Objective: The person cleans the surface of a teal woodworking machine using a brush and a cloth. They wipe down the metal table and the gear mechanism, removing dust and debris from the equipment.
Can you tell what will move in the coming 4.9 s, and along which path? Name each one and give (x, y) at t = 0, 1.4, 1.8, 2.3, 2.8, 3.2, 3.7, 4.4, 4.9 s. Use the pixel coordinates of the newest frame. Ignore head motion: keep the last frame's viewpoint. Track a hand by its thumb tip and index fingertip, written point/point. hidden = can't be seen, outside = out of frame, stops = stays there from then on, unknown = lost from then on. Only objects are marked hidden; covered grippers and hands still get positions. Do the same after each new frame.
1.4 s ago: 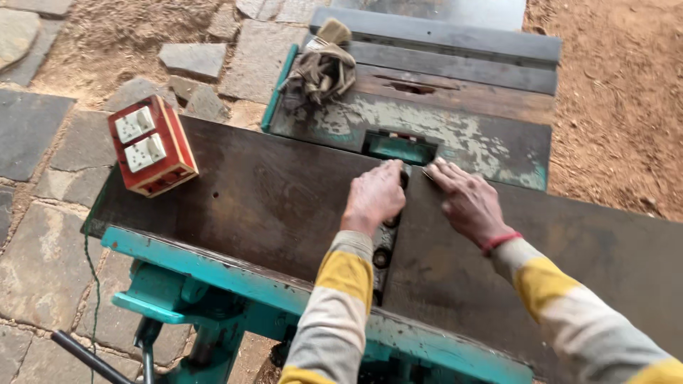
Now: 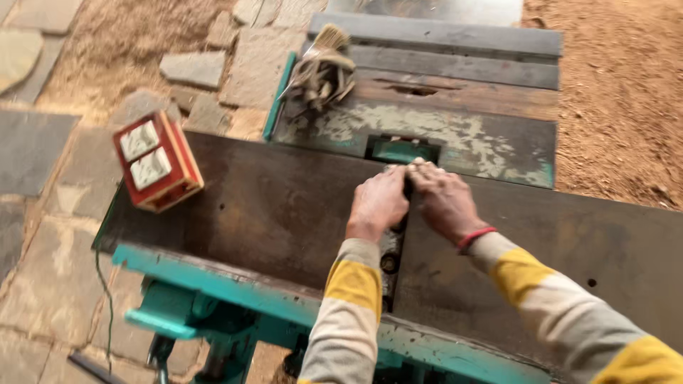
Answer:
small piece of sandpaper: (414, 171) (677, 206) (621, 215) (670, 219) (638, 220) (584, 229) (579, 218) (615, 214) (633, 214)
left hand: (396, 190)/(400, 176) (392, 200)/(396, 174) (415, 211)/(424, 177) (469, 223)/(485, 183) (468, 223)/(482, 185) (475, 223)/(488, 182) (472, 229)/(481, 190) (488, 229)/(475, 190) (487, 230)/(475, 189)
right hand: (425, 191)/(413, 165) (681, 234)/(662, 199) (635, 243)/(619, 211) (672, 243)/(667, 220) (631, 239)/(624, 210) (590, 271)/(591, 223) (592, 244)/(603, 216) (615, 239)/(617, 208) (629, 230)/(628, 201)

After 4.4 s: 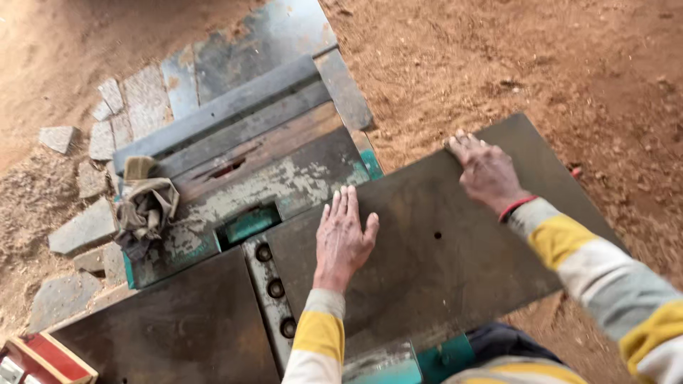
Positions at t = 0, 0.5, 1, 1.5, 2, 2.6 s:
small piece of sandpaper: (452, 144) (460, 139) (474, 141) (447, 175) (490, 125) (505, 166)
left hand: (373, 218)/(347, 191) (372, 220)/(346, 191) (368, 217)/(340, 189) (367, 221)/(342, 189) (367, 225)/(341, 194) (406, 197)/(388, 171)
right hand: (465, 163)/(451, 138) (466, 153)/(451, 131) (479, 160)/(470, 142) (485, 181)/(471, 155) (497, 161)/(493, 128) (528, 199)/(507, 161)

